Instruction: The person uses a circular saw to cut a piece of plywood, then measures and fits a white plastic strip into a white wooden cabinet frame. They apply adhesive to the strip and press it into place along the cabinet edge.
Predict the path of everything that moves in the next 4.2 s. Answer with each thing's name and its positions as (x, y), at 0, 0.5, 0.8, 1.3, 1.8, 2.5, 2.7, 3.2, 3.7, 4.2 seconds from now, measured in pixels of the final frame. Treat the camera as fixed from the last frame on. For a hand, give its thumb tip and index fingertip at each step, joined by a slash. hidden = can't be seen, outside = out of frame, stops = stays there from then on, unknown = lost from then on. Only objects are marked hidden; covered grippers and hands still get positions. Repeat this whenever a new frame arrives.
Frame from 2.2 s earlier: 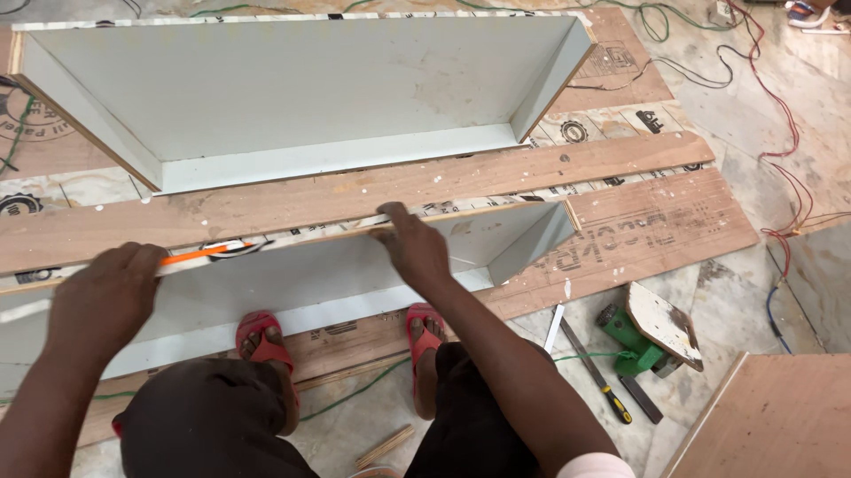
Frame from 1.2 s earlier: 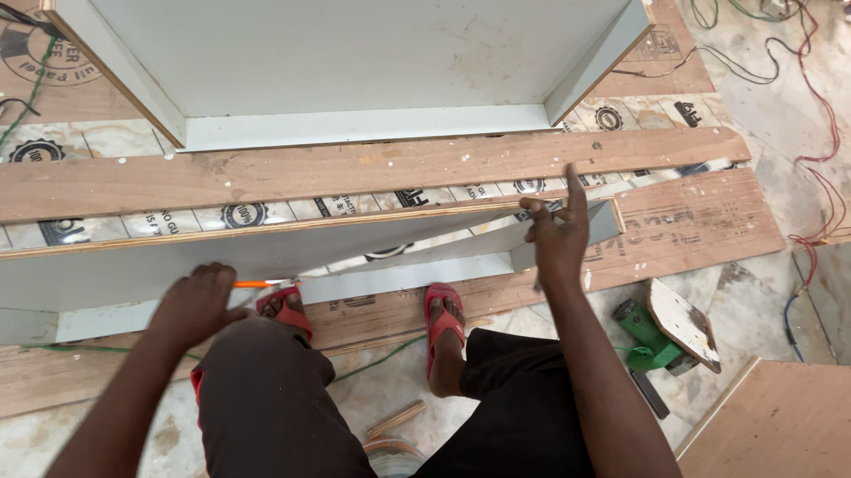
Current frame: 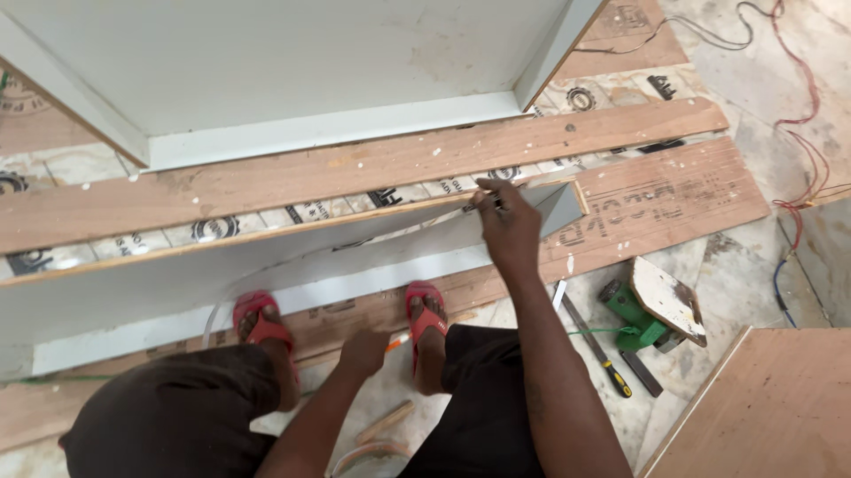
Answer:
orange pencil: (394, 344) (372, 383) stops
long white edge banding strip: (425, 223) (430, 206) (402, 231) (464, 222) (451, 243) (448, 245) (444, 236) (435, 232) (422, 207) (427, 281)
short printed strip offcut: hidden hidden hidden hidden (501, 245) (534, 249) (516, 262) (485, 245) (462, 263) (534, 237)
left hand: (380, 348)/(384, 341) (434, 228)/(427, 214) (393, 233)/(397, 232) (469, 234)/(471, 224) (457, 246)/(455, 254) (448, 251)/(450, 258) (445, 245)/(450, 247) (438, 240)/(437, 249) (417, 219)/(424, 228) (420, 283)/(415, 277)
right hand: (477, 193)/(481, 183) (452, 203)/(457, 184) (583, 133)/(609, 102) (542, 161)/(544, 152) (556, 182)/(558, 173) (621, 169)/(608, 175) (566, 167)/(535, 197) (498, 158)/(492, 178) (445, 192)/(432, 177) (615, 147)/(597, 159)

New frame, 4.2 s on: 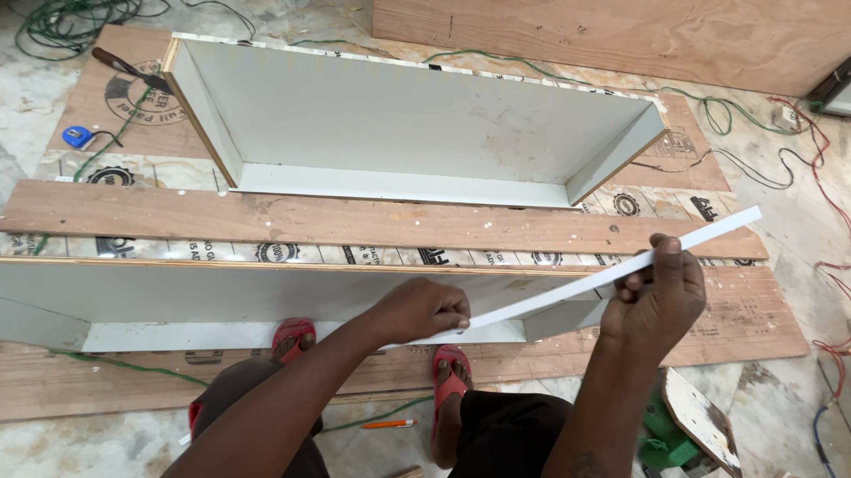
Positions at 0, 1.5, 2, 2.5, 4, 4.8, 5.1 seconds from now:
long white edge banding strip: (479, 321) (538, 267) (538, 234) (544, 262) (530, 245) (541, 247) (547, 241)
short printed strip offcut: (585, 303) (564, 295) (505, 313) (567, 304) (498, 316) (513, 316) (520, 317)
left hand: (470, 324)/(464, 318) (476, 300)/(472, 310) (477, 280)/(476, 291) (467, 282)/(464, 296) (495, 275)/(493, 277) (492, 280)/(488, 274) (488, 279)/(485, 275)
right hand: (670, 239)/(652, 246) (622, 225)/(613, 244) (511, 245)/(505, 246) (636, 231)/(620, 228) (526, 255)/(518, 251) (522, 270)/(517, 271) (520, 270)/(511, 271)

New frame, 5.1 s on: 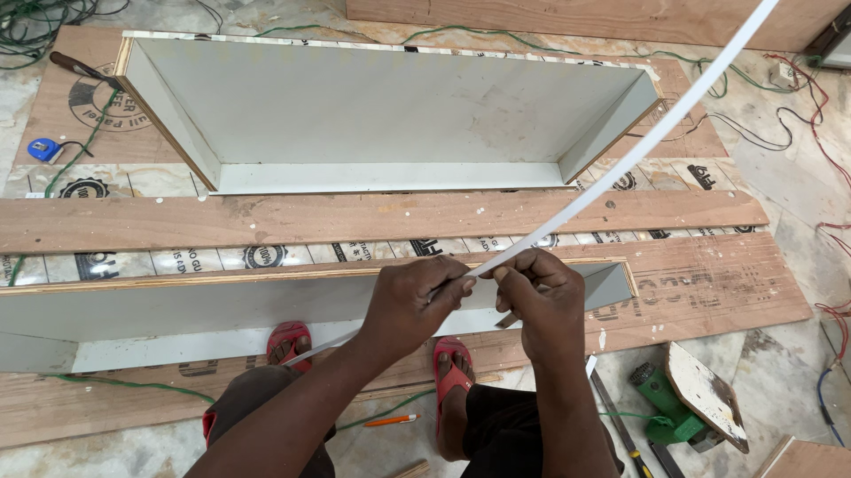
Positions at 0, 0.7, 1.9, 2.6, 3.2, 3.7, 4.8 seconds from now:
long white edge banding strip: (532, 239) (528, 242) (570, 261) (565, 246) (610, 236) (488, 244) (643, 232)
short printed strip offcut: (508, 320) (513, 309) (587, 294) (563, 296) (561, 293) (466, 312) (557, 279)
left hand: (471, 284)/(468, 279) (469, 284)/(467, 290) (423, 297)/(417, 304) (395, 251)/(395, 258) (403, 260)/(396, 268) (463, 274)/(491, 244) (355, 298)/(357, 297)
right hand: (505, 271)/(496, 272) (531, 242)/(529, 249) (669, 234)/(666, 230) (630, 229)/(629, 225) (637, 226)/(635, 226) (500, 236)/(499, 238) (641, 219)/(625, 217)

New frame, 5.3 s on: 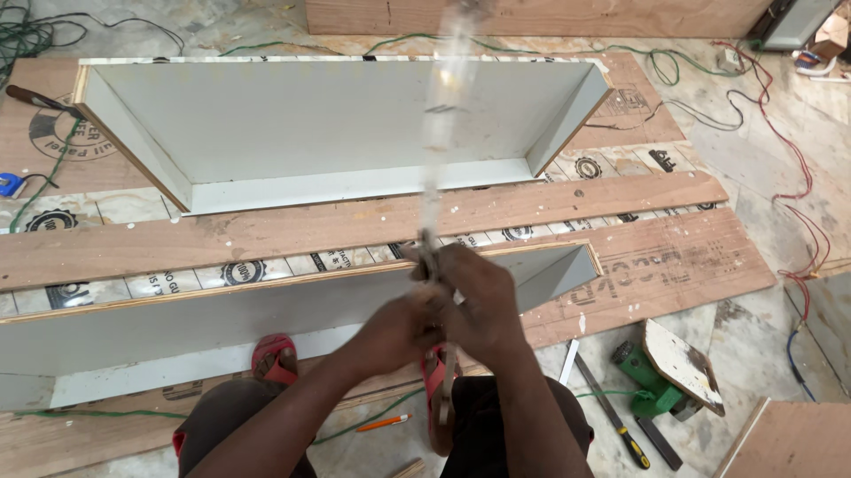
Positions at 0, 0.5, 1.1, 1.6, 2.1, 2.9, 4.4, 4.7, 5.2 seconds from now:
long white edge banding strip: (429, 219) (337, 248) (420, 287) (478, 210) (484, 272) (473, 255) (400, 329) (399, 329) (385, 345)
short printed strip offcut: (449, 365) (552, 284) (542, 280) (523, 303) (510, 302) (485, 300) hidden hidden hidden
left hand: (447, 333)/(451, 327) (314, 240)/(319, 242) (404, 331)/(400, 304) (421, 284)/(424, 266) (480, 298)/(470, 304) (464, 289)/(459, 277) (439, 282)/(430, 281) (442, 281)/(434, 281) (430, 288)/(425, 289)
right hand: (417, 282)/(425, 262) (444, 266)/(447, 253) (457, 273)/(451, 269) (458, 259)/(458, 238) (552, 289)/(550, 282) (505, 316)/(502, 303) (448, 293)/(447, 275) (432, 297)/(429, 292) (562, 381)/(561, 375)

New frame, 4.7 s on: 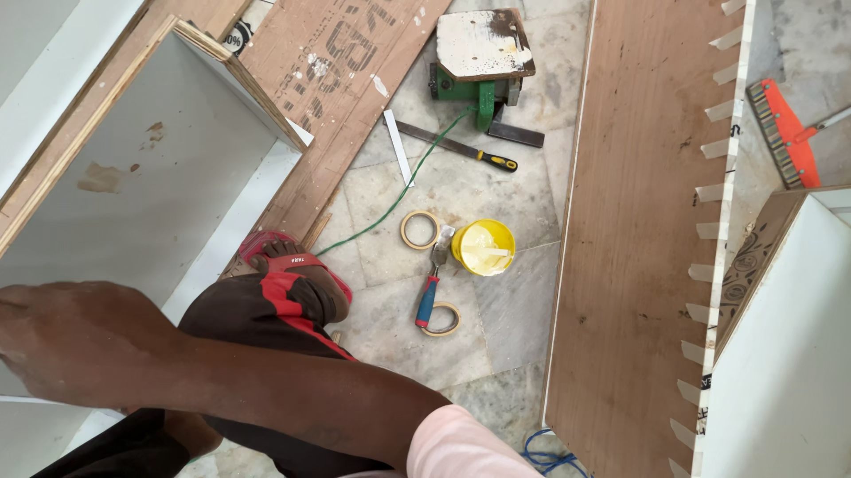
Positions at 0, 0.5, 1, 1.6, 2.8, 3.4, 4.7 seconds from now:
long white edge banding strip: (33, 400) (41, 425) (125, 231) (57, 249) (82, 254) outside (47, 228)
short white glue spreader strip: (495, 252) (495, 252) (485, 244) (496, 237) (539, 263) (350, 113) (223, 71)
left hand: (44, 290)/(48, 292) (52, 304)/(64, 302) (143, 298)/(133, 294) (86, 313)/(119, 298) (101, 293)/(122, 271) (22, 248)/(20, 256) (54, 250)/(54, 242)
right hand: (14, 342)/(13, 335) (364, 224)/(360, 217) (494, 247)/(493, 248) (521, 236)/(518, 234) (568, 271)/(564, 268) (374, 155)/(381, 153) (265, 104)/(269, 90)

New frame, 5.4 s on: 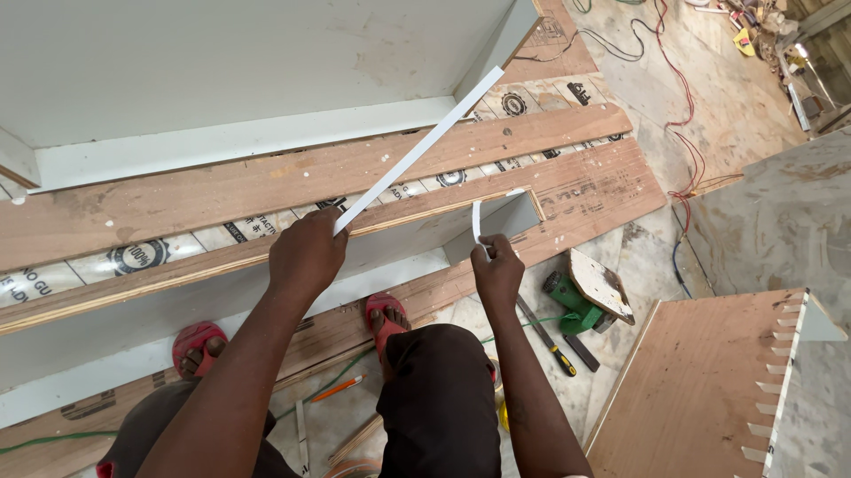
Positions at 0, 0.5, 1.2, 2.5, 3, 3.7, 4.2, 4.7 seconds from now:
short white glue spreader strip: (476, 222) (498, 210) (489, 226) (538, 190) stops
left hand: (344, 230)/(338, 220) (346, 233)/(338, 223) (350, 233)/(343, 222) (351, 236)/(343, 229) stops
right hand: (478, 248)/(483, 240) (498, 230)/(497, 227) (503, 246)/(497, 241) (566, 200)/(556, 192) (570, 187)/(558, 183) (567, 201)/(557, 192) stops

